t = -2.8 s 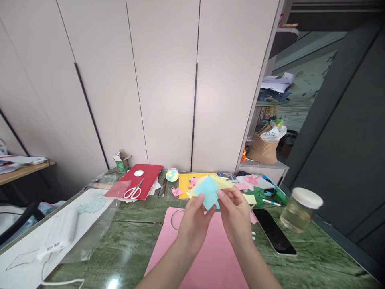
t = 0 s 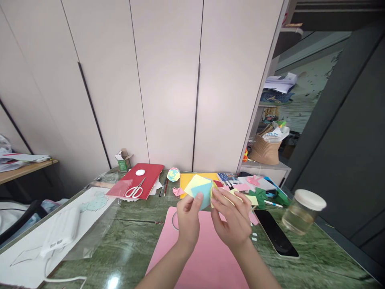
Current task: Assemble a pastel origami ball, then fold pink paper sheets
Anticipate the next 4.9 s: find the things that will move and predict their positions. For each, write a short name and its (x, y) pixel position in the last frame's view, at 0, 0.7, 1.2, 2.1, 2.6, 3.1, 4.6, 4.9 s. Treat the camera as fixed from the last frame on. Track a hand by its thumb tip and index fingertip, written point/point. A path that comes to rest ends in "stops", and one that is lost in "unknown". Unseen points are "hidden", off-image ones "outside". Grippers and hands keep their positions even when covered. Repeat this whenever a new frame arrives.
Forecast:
blue and yellow origami ball: (201, 191) (201, 190) (201, 189) (202, 189) (201, 184) (203, 186) (215, 190) (213, 187)
left hand: (201, 193)/(194, 211) (202, 193)/(192, 211) (203, 193)/(194, 211) (204, 194)/(197, 211) (203, 189)/(205, 197) (195, 183)/(200, 180) (213, 196)/(211, 188) (210, 192)/(209, 182)
right hand: (217, 203)/(212, 203) (214, 202)/(209, 203) (213, 202)/(208, 202) (212, 201)/(207, 202) (207, 207)/(199, 195) (223, 204)/(229, 192) (222, 194)/(228, 175) (224, 190)/(226, 173)

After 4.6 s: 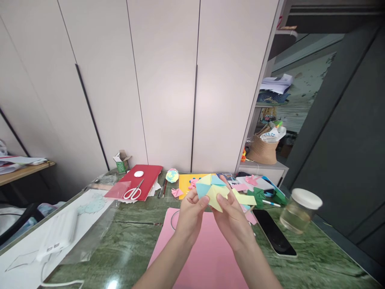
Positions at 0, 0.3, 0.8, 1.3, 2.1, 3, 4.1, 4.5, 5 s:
blue and yellow origami ball: (212, 190) (210, 187) (211, 189) (213, 189) (211, 193) (210, 198) (212, 216) (208, 219) (209, 188)
left hand: (209, 196)/(208, 189) (206, 192)/(206, 182) (207, 194)/(206, 183) (210, 201)/(210, 189) (215, 209)/(213, 189) (204, 204)/(211, 206) (214, 215)/(208, 214) (213, 219)/(206, 219) (202, 190)/(199, 191)
right hand: (219, 194)/(225, 175) (221, 190)/(222, 173) (216, 196)/(220, 174) (220, 194)/(223, 172) (222, 198)/(218, 172) (221, 206)/(214, 177) (216, 206)/(223, 215) (212, 213)/(215, 217) (212, 197)/(210, 202)

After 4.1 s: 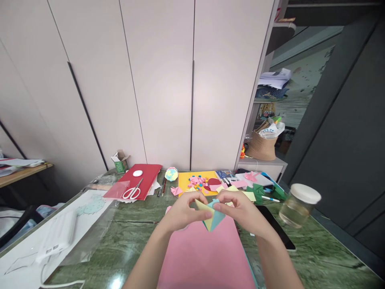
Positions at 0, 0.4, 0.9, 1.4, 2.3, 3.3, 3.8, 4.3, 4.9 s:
blue and yellow origami ball: (211, 214) (206, 217) (208, 186) (189, 189) (200, 208) (208, 221) (207, 221) (206, 218) (207, 210)
left hand: (213, 213)/(206, 212) (212, 216)/(204, 217) (200, 188)/(198, 189) (182, 179)/(181, 179) (196, 189)/(199, 182) (204, 197)/(208, 190) (202, 197)/(203, 201) (202, 197)/(204, 198) (199, 195)/(201, 197)
right hand: (214, 204)/(221, 213) (210, 211)/(213, 215) (210, 195)/(209, 200) (224, 188)/(223, 190) (253, 197)/(256, 197) (236, 203)/(231, 199) (236, 203)/(231, 199) (237, 202)/(231, 198) (231, 202)/(229, 197)

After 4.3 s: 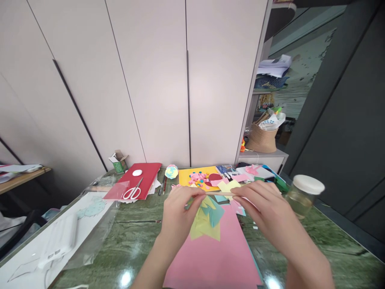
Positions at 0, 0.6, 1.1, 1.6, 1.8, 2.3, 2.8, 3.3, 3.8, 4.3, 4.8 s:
blue and yellow origami ball: (207, 218) (208, 210) (209, 212) (209, 214) (211, 214) (211, 216) (212, 215) (214, 217) (208, 215) (215, 213) (208, 208)
thin wooden stick: (226, 193) (223, 193) (224, 192) (223, 192) (223, 192) (223, 191) (223, 190) (224, 191) (226, 192) (225, 191) (241, 177)
right hand: (239, 200)/(232, 195) (233, 200)/(231, 195) (236, 196)/(233, 195) (236, 196)/(231, 192) (237, 194)/(234, 193) (236, 194)/(232, 194) (235, 194)/(230, 192) (236, 192)/(231, 190) (238, 190)/(234, 191) (236, 193)/(232, 188) (246, 183)/(248, 182)

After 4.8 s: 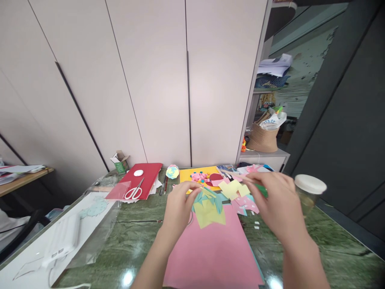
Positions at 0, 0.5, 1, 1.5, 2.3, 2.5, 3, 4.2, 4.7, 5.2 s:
blue and yellow origami ball: (209, 207) (198, 202) (205, 201) (213, 204) (209, 197) (209, 197) (209, 192) (212, 196) (212, 193) (214, 191)
thin wooden stick: (242, 177) (237, 182) (232, 189) (247, 187) (239, 182) (238, 181) (239, 179) (242, 179) stops
left hand: (199, 189)/(201, 192) (194, 181)/(194, 182) (196, 186)/(193, 185) (201, 191)/(198, 192) (198, 185)/(201, 187) (197, 185)/(202, 187) (199, 187)/(200, 188) (199, 188)/(194, 187) (202, 189)/(197, 194) (201, 186)/(198, 196)
right hand: (246, 182)/(248, 182) (214, 218)/(205, 183) (214, 203)/(209, 189) (222, 203)/(220, 194) (220, 190)/(213, 181) (219, 190)/(211, 183) (221, 188)/(212, 182) (224, 193)/(215, 185) (225, 185)/(217, 180) (227, 184)/(219, 181)

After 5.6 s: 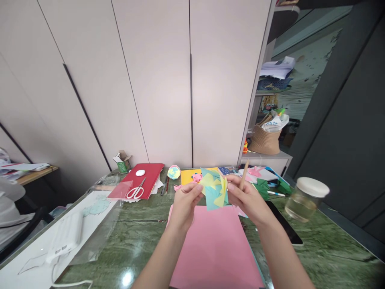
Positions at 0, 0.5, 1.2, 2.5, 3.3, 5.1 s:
blue and yellow origami ball: (214, 189) (213, 191) (214, 192) (214, 193) (212, 190) (205, 212)
left hand: (204, 185)/(202, 193) (202, 184)/(203, 190) (202, 184)/(206, 191) (202, 186)/(200, 189) (204, 189)/(198, 185) (197, 190)/(198, 189)
right hand: (227, 185)/(219, 180) (226, 186)/(219, 182) (225, 186)/(219, 181) (226, 186)/(216, 180) (222, 180)/(217, 183) (211, 188)/(210, 187)

